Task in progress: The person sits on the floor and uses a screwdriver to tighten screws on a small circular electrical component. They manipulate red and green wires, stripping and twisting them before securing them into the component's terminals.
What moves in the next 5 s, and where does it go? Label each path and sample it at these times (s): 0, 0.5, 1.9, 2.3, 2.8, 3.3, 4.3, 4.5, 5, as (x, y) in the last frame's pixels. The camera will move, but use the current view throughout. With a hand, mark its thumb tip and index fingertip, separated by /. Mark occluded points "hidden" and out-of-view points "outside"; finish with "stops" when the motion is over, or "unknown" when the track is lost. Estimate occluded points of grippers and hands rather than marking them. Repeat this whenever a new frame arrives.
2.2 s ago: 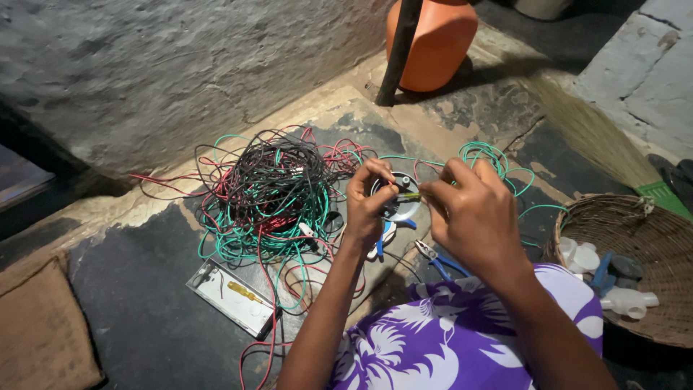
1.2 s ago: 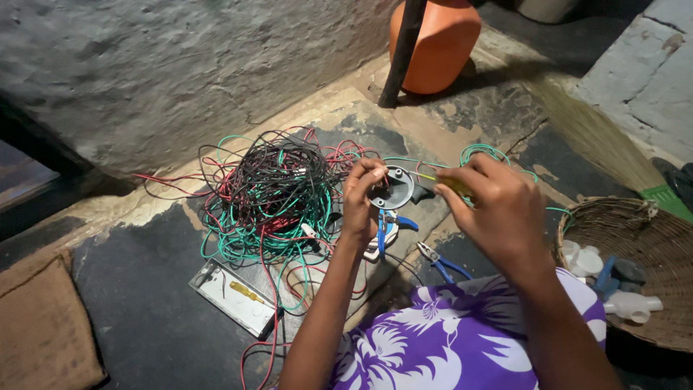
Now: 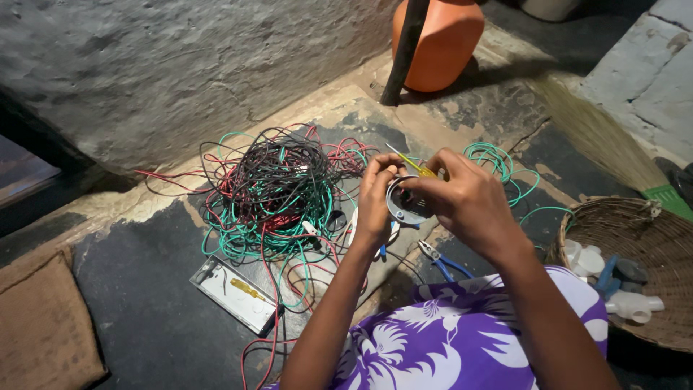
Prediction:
round grey electrical lamp holder: (408, 202) (409, 204) (402, 187) (391, 186) (388, 192) (389, 194) (386, 202) (387, 204) (385, 197)
yellow-handled screwdriver: (414, 165) (416, 175) (441, 154) (431, 199) (418, 209) (415, 209) (410, 214) (410, 213) (415, 209)
left hand: (392, 169)/(399, 162) (392, 167)/(401, 158) (379, 160)/(376, 154) (373, 159)/(365, 159) (369, 159)/(365, 161) (370, 158)/(366, 161) (375, 162)/(367, 163) (377, 163)/(370, 165) (371, 160)/(362, 161)
right hand: (426, 209)/(405, 184) (435, 211)/(410, 192) (446, 183)/(436, 153) (436, 212)/(431, 195) (419, 225)/(417, 206) (417, 222)/(419, 208) (411, 226)/(417, 213) (412, 221)/(413, 209) (413, 214)/(414, 200)

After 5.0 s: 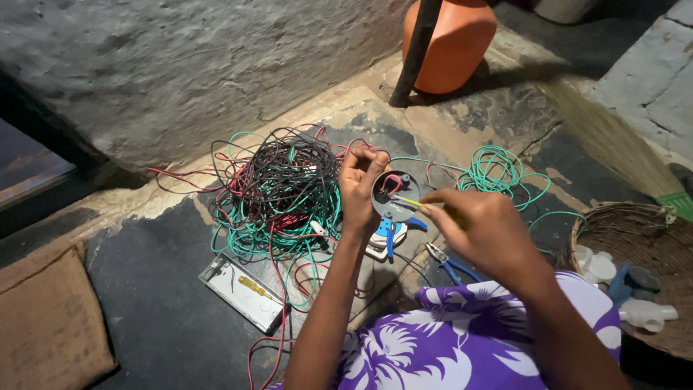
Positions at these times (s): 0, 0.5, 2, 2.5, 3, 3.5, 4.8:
round grey electrical lamp holder: (395, 195) (391, 191) (386, 179) (398, 186) (406, 184) (413, 188) (443, 197)
yellow-handled screwdriver: (427, 207) (427, 206) (413, 192) (443, 167) (444, 164) (443, 166) (459, 183)
left hand: (382, 157)/(373, 158) (376, 154)/(368, 156) (371, 146)/(364, 149) (382, 149)/(380, 154) (405, 160)/(411, 164) (409, 166)/(413, 166) (388, 166)/(385, 163)
right hand: (425, 212)/(426, 198) (428, 217)/(428, 201) (427, 193)/(424, 190) (420, 180)/(425, 169) (422, 175)/(431, 171) (421, 173)/(426, 172) (455, 196)/(460, 194)

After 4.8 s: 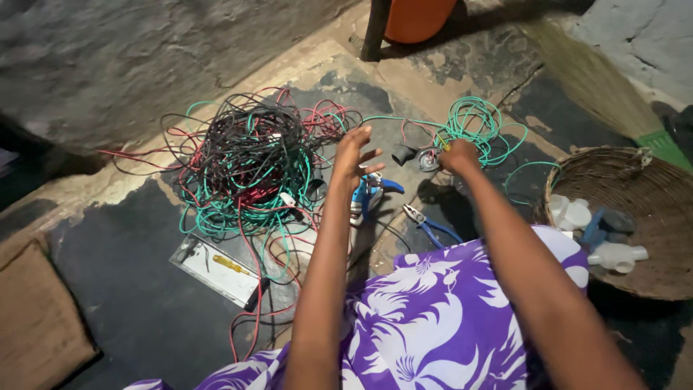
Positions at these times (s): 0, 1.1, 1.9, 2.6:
yellow-handled screwdriver: (444, 144) hidden (337, 168) (339, 165)
left hand: (367, 130)/(366, 128) (325, 165)/(327, 169) (311, 176)/(312, 170) (311, 173)/(314, 170)
right hand: (441, 158)/(446, 156) (427, 161)/(438, 169) (338, 183)/(340, 170) (333, 179)/(341, 175)

